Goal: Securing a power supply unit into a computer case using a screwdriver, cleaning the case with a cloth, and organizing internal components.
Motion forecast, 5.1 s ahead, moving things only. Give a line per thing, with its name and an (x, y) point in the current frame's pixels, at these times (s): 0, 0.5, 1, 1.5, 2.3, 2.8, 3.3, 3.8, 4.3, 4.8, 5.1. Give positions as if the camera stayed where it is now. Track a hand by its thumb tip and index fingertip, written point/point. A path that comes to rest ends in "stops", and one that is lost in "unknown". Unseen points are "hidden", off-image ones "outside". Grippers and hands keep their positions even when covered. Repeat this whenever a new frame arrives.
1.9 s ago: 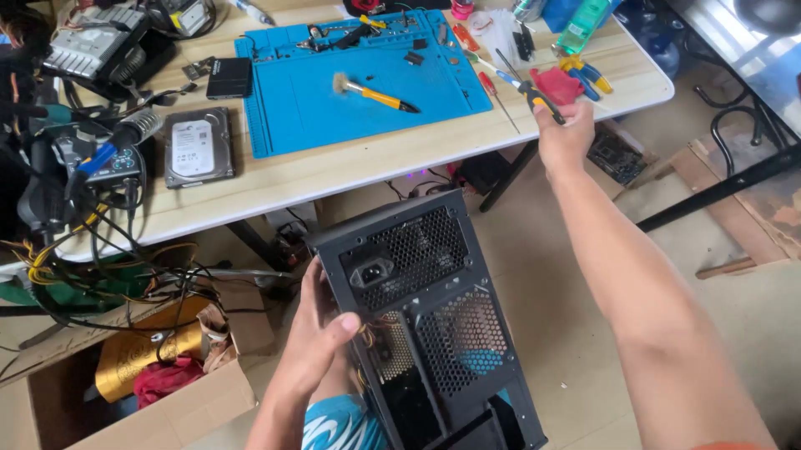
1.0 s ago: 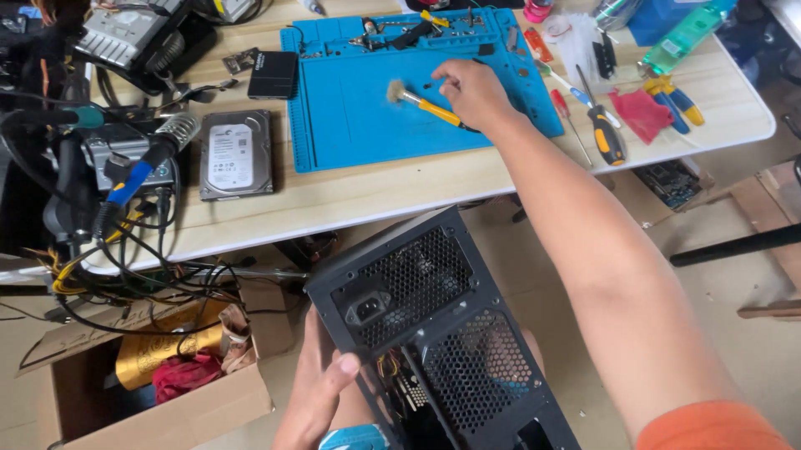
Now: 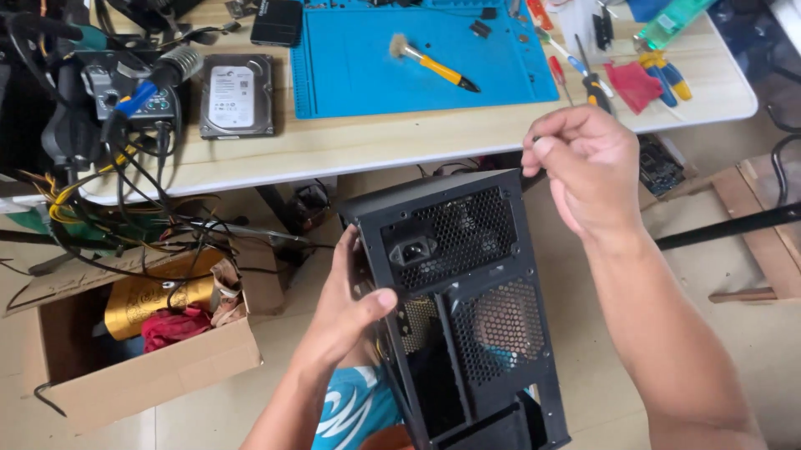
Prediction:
black computer case with power supply: (453, 312) (471, 359) (480, 370) stops
small metal screw: (534, 139) (496, 267) (493, 269) (488, 259) (482, 261) (478, 263) (480, 260) (480, 260) (478, 263) (480, 262) (475, 266)
left hand: (391, 299)/(350, 230) (408, 335)/(374, 232) (453, 344)/(399, 236) stops
right hand: (533, 141)/(539, 128) (505, 276)/(501, 277) (510, 266)/(496, 267) (493, 250)/(487, 255) (493, 255)/(487, 265) (486, 259)/(484, 263) (485, 259)/(483, 259) (490, 256)/(485, 260) (479, 264)/(488, 259) (484, 256)/(483, 263) (477, 259)/(482, 264)

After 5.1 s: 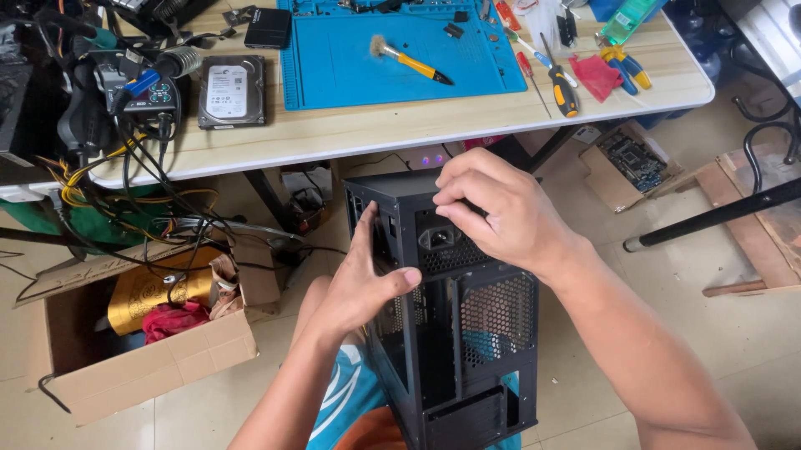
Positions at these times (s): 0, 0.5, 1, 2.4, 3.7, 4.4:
black computer case with power supply: (446, 310) (445, 309) (443, 309) (412, 235) (431, 302) (448, 311)
small metal screw: (436, 205) (434, 206) (430, 204) (376, 189) (369, 207) (407, 206)
left hand: (422, 276)/(373, 202) (419, 277)/(371, 201) (418, 278)/(372, 203) (357, 232)/(332, 203) (366, 276)/(346, 207) (403, 277)/(370, 202)
right hand: (437, 198)/(442, 203) (434, 201)/(443, 208) (433, 200)/(439, 205) (414, 51)/(417, 43) (521, 242)/(523, 230) (521, 253)/(519, 254)

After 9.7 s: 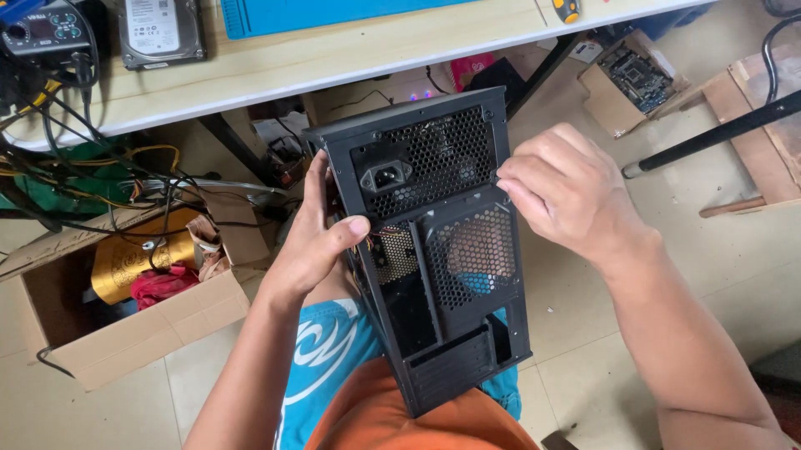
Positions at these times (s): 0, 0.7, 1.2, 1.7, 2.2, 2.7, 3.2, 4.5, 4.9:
black computer case with power supply: (423, 247) (422, 245) (422, 244) (420, 247) (421, 251) (426, 253) (428, 253) (439, 262) (436, 279)
black and yellow screwdriver: (564, 6) (564, 6) (564, 6) (564, 6) (564, 6) (564, 6) (564, 6) (676, 99) (591, 185)
small metal screw: (380, 135) (383, 133) (383, 133) (381, 136) (379, 136) (376, 140) (370, 146) (401, 144) (404, 156)
small metal screw: (497, 177) (497, 177) (499, 176) (494, 180) (499, 178) (495, 182) (492, 182) (507, 182) (515, 191)
left hand: (364, 220)/(321, 152) (367, 216)/(324, 149) (365, 217)/(323, 150) (364, 218)/(323, 151) (365, 219)/(322, 154) (368, 225)/(324, 150) (370, 225)/(328, 140) (381, 222)/(334, 158) (383, 242)/(331, 164)
right hand: (498, 172)/(505, 175) (497, 171)/(517, 183) (510, 169)/(512, 175) (491, 176)/(508, 176) (500, 178)/(512, 174) (499, 183)/(504, 177) (521, 147)/(534, 139) (797, 120)/(738, 63) (655, 231)/(768, 168)

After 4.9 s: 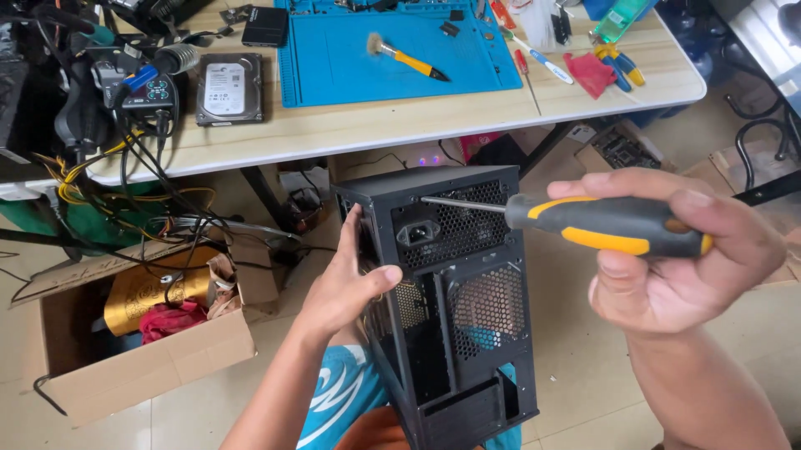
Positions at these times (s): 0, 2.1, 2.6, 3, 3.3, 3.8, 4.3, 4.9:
black computer case with power supply: (441, 310) (432, 300) (431, 302) (431, 302) (432, 302) (433, 304) (429, 304) (426, 299)
black and yellow screwdriver: (569, 217) (518, 207) (522, 202) (511, 211) (533, 202) (520, 218) (518, 208) (627, 249)
small metal screw: (419, 200) (425, 187) (423, 189) (424, 191) (422, 190) (424, 191) (415, 194) (398, 195)
small metal screw: (513, 235) (504, 231) (505, 230) (507, 233) (507, 232) (511, 235) (505, 235) (492, 231)
left hand: (397, 270)/(354, 204) (402, 259)/(353, 199) (403, 260)/(354, 198) (403, 261)/(356, 198) (401, 260)/(355, 199) (404, 261)/(358, 199) (398, 262)/(353, 201) (382, 264)/(344, 203)
right hand: (618, 252)/(689, 206) (588, 292)/(565, 188) (574, 287)/(581, 163) (568, 260)/(571, 187) (565, 254)/(583, 179) (566, 278)/(531, 165) (551, 252)/(541, 158) (692, 312)/(692, 223)

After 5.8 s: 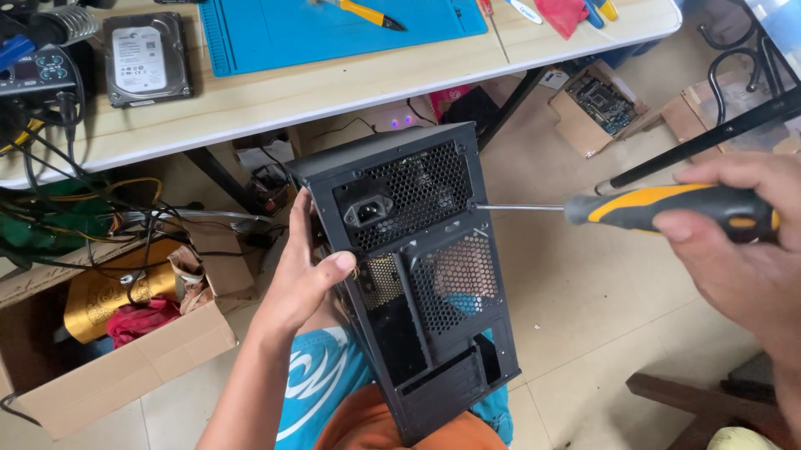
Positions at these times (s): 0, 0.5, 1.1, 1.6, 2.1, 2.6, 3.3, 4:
black and yellow screwdriver: (628, 210) (598, 215) (606, 210) (606, 210) (612, 202) (598, 213) (594, 224) (663, 161)
right hand: (667, 210)/(695, 176) (639, 246)/(643, 197) (661, 252)/(670, 180) (660, 251)/(666, 165) (661, 236)/(676, 161) (640, 247)/(652, 175) (627, 268)/(644, 196) (755, 170)/(753, 135)

